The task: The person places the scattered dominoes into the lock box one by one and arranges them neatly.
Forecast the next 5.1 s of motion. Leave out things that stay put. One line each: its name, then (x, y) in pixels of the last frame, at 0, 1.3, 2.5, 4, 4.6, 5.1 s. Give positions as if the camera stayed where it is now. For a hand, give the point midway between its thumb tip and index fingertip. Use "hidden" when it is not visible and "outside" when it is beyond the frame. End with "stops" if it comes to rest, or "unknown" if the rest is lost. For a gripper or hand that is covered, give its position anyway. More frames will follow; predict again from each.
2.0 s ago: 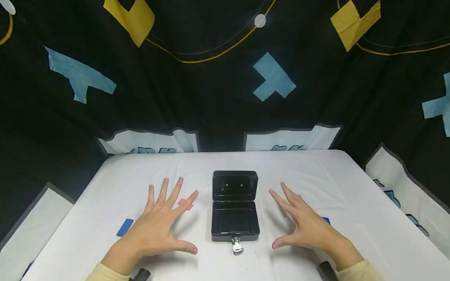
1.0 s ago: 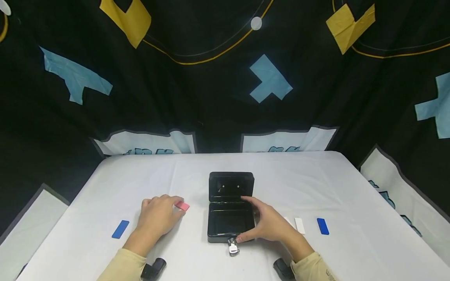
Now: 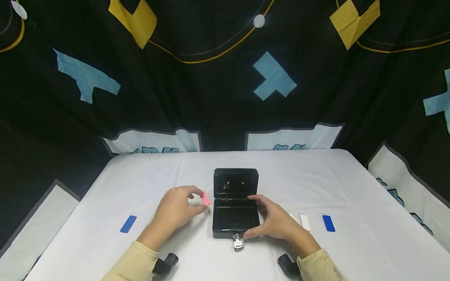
pink domino: (205, 199) (253, 216) stops
yellow domino: hidden (160, 223) (159, 224) (221, 209) (241, 216) (245, 217)
left hand: (200, 200) (245, 218) (157, 226) (216, 207) (236, 215) (240, 218)

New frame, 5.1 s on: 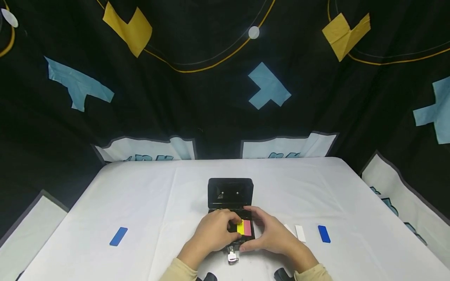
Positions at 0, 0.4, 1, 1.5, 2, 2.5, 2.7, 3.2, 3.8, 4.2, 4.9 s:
blue domino: (119, 237) (119, 237) (119, 237) (119, 237) (119, 236) (130, 224) (146, 220) (197, 218) (232, 227) stops
left hand: (235, 228) (226, 221) (171, 228) (128, 235) (121, 232) (132, 224) (147, 219) (195, 218) (228, 225) (231, 224) (214, 224)
right hand: (236, 225) (236, 225) (236, 225) (236, 225) (236, 225) (236, 225) (236, 225) (236, 225) (237, 224) (237, 224) (253, 217)

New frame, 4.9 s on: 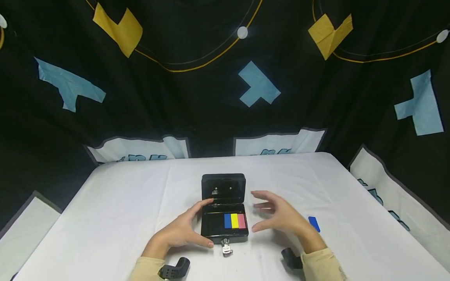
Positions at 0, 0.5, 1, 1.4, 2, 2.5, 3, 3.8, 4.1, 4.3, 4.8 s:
white domino: hidden (280, 224) (274, 218) (251, 212) (212, 220) (206, 223) stops
white domino: (291, 225) (291, 225) (291, 225) (291, 225) (291, 225) (291, 225) (291, 225) (291, 225) (292, 225) (289, 222) (260, 214)
right hand: (246, 211) (274, 228) (266, 219) (243, 212) (205, 223) (200, 225) (227, 219) (284, 226) (282, 226) (279, 223) (251, 216)

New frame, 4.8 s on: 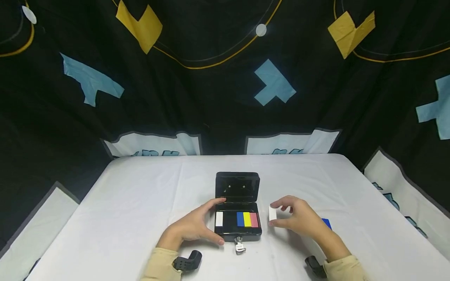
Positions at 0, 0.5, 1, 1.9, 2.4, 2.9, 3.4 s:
white domino: (273, 214) (237, 216) (226, 219) stops
blue domino: (327, 224) (327, 224) (327, 224) (327, 224) (327, 224) (327, 227) (318, 219)
right hand: (264, 215) (231, 217) (219, 221) (264, 209) (306, 218) (316, 225) (308, 220)

